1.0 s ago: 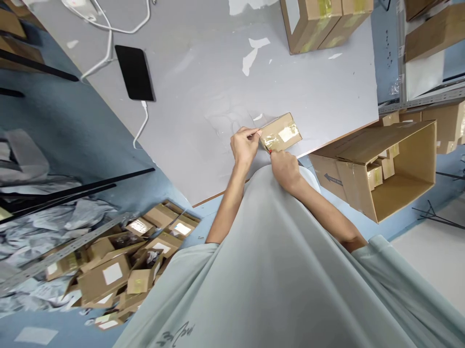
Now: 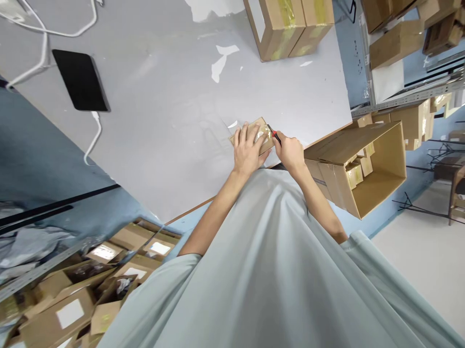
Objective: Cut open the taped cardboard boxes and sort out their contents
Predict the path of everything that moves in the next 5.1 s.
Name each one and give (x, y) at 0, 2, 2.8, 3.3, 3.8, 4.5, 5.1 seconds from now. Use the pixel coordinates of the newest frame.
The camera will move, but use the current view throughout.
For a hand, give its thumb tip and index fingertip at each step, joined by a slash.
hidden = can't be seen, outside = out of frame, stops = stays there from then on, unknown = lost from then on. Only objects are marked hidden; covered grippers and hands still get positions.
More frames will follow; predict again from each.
small taped cardboard box: (254, 136) (257, 140) (258, 143) (257, 141) (248, 147) (252, 139) (250, 137)
red and black utility knife: (276, 136) (278, 141) hidden hidden hidden (276, 123) (249, 143)
left hand: (272, 150)/(269, 134) (271, 152)/(272, 139) (273, 153)/(266, 138) (271, 155)/(258, 142) (257, 168)/(229, 153) (245, 149)/(222, 135) (244, 151)/(230, 133)
right hand: (275, 138)/(276, 135) (280, 145)/(278, 145) unknown

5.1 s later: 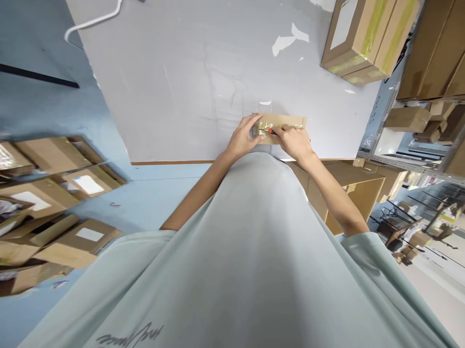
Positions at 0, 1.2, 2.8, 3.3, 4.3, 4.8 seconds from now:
red and black utility knife: (276, 132) (319, 131) (310, 125) (295, 146) (275, 148) (279, 147)
left hand: (267, 137)/(263, 114) (267, 134)/(257, 114) (263, 127)/(261, 123) (272, 124)/(271, 119) stops
right hand: (276, 134)/(275, 132) (313, 132)/(307, 131) (300, 126)/(300, 124) (290, 147)/(290, 136) (279, 153)/(277, 148) (280, 152)/(280, 142)

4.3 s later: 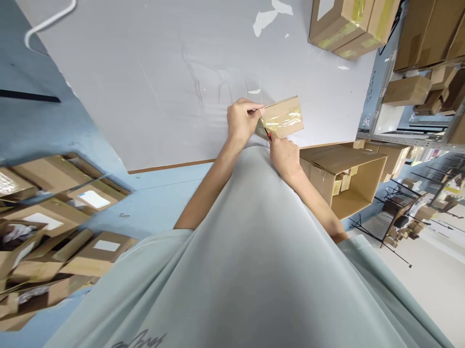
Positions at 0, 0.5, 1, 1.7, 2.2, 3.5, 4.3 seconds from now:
red and black utility knife: (270, 136) (275, 135) (313, 122) (311, 120) (307, 115) (312, 117) (319, 126)
left hand: (263, 108)/(266, 108) (264, 109)/(263, 108) (289, 126)/(287, 108) (295, 129)/(295, 116) (295, 131)/(295, 118) (274, 134)/(256, 113) (277, 134)/(277, 124)
right hand: (276, 141)/(273, 137) (276, 140)/(275, 129) (309, 124)/(305, 118) (305, 123)/(298, 117) (303, 122)/(299, 121) (309, 121)/(311, 115) (281, 116)/(297, 98)

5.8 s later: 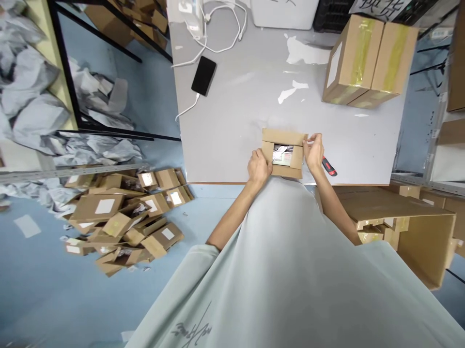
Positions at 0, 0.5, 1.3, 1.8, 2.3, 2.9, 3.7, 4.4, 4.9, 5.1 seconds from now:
small taped cardboard box: (283, 155) (282, 159) (286, 149) stops
crumpled white paper: (283, 151) (283, 151) (283, 151) (290, 147) (291, 145) (241, 153) (248, 149) stops
crumpled white paper: hidden (295, 142) (295, 142) (295, 142) (295, 142) (295, 142) (291, 139) (237, 156) (221, 164) (221, 164)
green and pink product box: (283, 159) (283, 159) (283, 159) (283, 159) (283, 159) (283, 159) (283, 159) (283, 159) (285, 150) (287, 149)
left hand: (269, 163)/(263, 151) (261, 159)/(260, 153) (268, 152)/(270, 147) (278, 151)/(282, 148) (284, 151)/(287, 146) (247, 157)/(240, 145) (284, 153)/(285, 141) (241, 157)/(238, 151) (275, 155)/(281, 147) (275, 155)/(283, 143)
right hand: (304, 141)/(306, 137) (297, 168)/(302, 150) (310, 155)/(308, 147) (298, 159)/(293, 154) (291, 155)/(289, 150) (292, 160)/(292, 155) (304, 141)/(299, 142) (282, 156)/(280, 157) (295, 153)/(291, 148) (296, 154)/(292, 147)

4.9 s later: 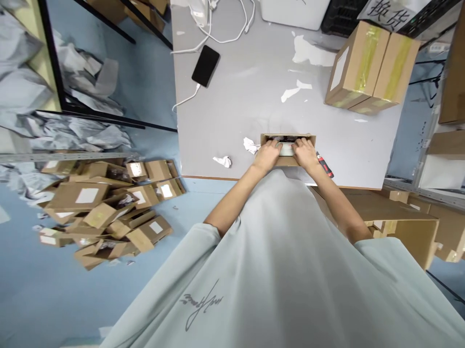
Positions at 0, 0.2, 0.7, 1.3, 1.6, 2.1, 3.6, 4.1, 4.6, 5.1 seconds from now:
small taped cardboard box: (288, 150) (286, 147) (285, 147) (288, 152) (280, 161) stops
green and pink product box: (287, 150) (285, 149) (284, 145) (286, 147) (284, 147) (291, 132) (282, 89) (286, 99) (282, 88) (284, 94)
left hand: (275, 154)/(281, 146) (275, 154)/(283, 142) (273, 151)/(279, 141) (274, 153)/(283, 136) (272, 154)/(281, 138) (279, 147)/(276, 129) (289, 133)/(268, 106) (275, 138)/(272, 118) (284, 133)/(261, 105) (272, 128)/(261, 101)
right hand: (295, 153)/(291, 148) (295, 154)/(291, 146) (292, 151)/(291, 143) (300, 156)/(295, 147) (299, 158)/(296, 147) (326, 115)/(325, 100) (278, 106)/(313, 56) (292, 107)/(307, 53) (284, 111)/(316, 61) (299, 112)/(314, 63)

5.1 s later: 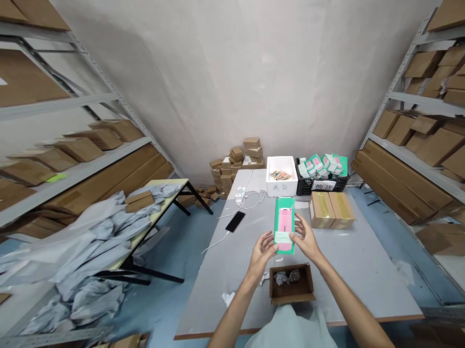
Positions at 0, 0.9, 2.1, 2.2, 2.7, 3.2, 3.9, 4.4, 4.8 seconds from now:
green and pink product box: (284, 226) (287, 223) (286, 216) (287, 216) (283, 233) (307, 221) (315, 178) (325, 157) (326, 157)
left hand: (277, 243)/(271, 233) (279, 240)/(276, 236) (283, 240)/(272, 231) (282, 240)/(274, 232) (272, 226)/(283, 228) (296, 239)/(293, 231) (313, 189)/(305, 187) (322, 163)/(318, 160) (316, 193)/(312, 189)
right hand: (288, 233)/(292, 212) (288, 231)/(291, 213) (284, 229)/(296, 213) (287, 227)/(298, 212) (293, 246)/(295, 226) (308, 234)/(313, 224) (316, 192)/(314, 187) (323, 161)/(323, 163) (324, 182)/(324, 182)

